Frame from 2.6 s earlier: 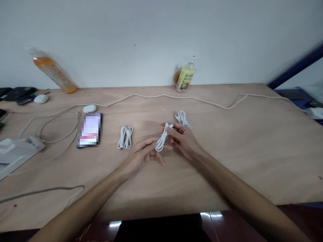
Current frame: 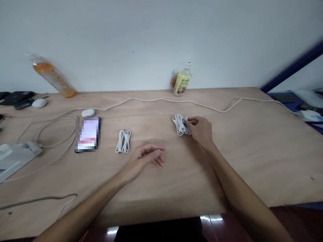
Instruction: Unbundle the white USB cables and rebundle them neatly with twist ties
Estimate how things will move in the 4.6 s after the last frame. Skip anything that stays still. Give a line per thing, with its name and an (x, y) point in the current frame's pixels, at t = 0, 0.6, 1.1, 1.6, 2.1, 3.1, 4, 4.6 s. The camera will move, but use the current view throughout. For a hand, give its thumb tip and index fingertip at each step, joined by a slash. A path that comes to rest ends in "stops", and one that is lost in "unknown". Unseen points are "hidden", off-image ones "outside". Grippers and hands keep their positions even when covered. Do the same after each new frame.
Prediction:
white USB cable: (127, 141) (127, 141) (129, 134) (147, 140) (150, 140) (150, 146) (149, 143) (149, 141)
left hand: (162, 150)/(165, 151) (140, 140)/(143, 139) (129, 139)/(130, 138) (149, 142)/(145, 131) (155, 140)/(150, 132) (155, 141)/(156, 136) (153, 140)/(156, 137) (156, 143)/(153, 140)
right hand: (185, 120)/(185, 121) (193, 116)/(189, 116) unknown

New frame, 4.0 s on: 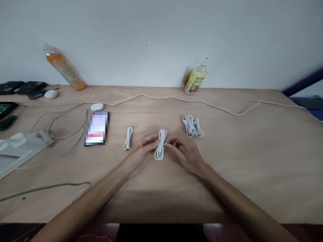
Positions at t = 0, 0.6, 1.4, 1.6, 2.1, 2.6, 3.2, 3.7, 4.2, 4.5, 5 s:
left hand: (165, 141)/(166, 137) (167, 145)/(164, 141) (165, 142)/(164, 140) (164, 141)/(162, 139) (164, 144)/(164, 141) (166, 145)/(169, 141) (164, 141)/(161, 138) (171, 149)/(170, 144) (165, 153)/(164, 132) (165, 153)/(166, 131) (165, 150)/(165, 148)
right hand: (165, 144)/(166, 148) (165, 143)/(168, 148) (170, 143)/(164, 147) (169, 144)/(162, 148) (167, 144)/(163, 148) (167, 146)/(168, 151) (167, 144)/(166, 148) (170, 142)/(168, 146) (169, 140)/(169, 145) (170, 139)/(170, 143) (171, 137)/(170, 140)

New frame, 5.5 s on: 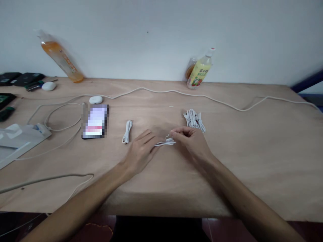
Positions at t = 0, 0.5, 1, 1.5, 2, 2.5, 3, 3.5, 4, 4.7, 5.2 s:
white twist tie: (168, 133) (168, 134) (165, 135) (165, 137) (167, 134) (164, 136) (163, 138) (164, 136) (165, 134) (163, 135) (163, 137)
left hand: (162, 143)/(168, 143) (160, 141)/(163, 140) (162, 140)/(162, 141) (161, 141)/(162, 143) (166, 140)/(164, 137) (164, 138)/(165, 140) (164, 139)/(164, 143) (166, 140)/(166, 142) (167, 140)/(164, 139) (165, 138)/(164, 142) (164, 139)/(162, 143)

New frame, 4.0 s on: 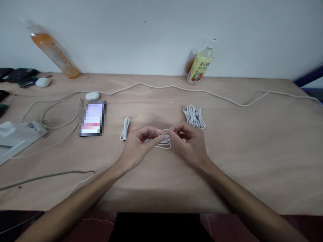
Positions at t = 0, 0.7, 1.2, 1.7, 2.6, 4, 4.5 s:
right hand: (168, 131)/(169, 137) (165, 135)/(164, 138) stops

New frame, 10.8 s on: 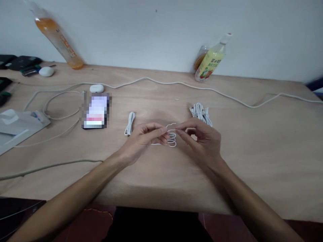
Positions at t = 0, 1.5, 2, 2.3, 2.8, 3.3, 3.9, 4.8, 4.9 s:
white twist tie: (170, 126) (174, 131) (174, 132) (174, 131) (173, 131) (173, 129) (171, 133) stops
left hand: (171, 129)/(169, 135) (171, 132)/(171, 132) (172, 135)/(175, 133) (171, 133)/(175, 132) (171, 133)/(172, 133) (172, 132)/(169, 135) (171, 132)/(169, 138) stops

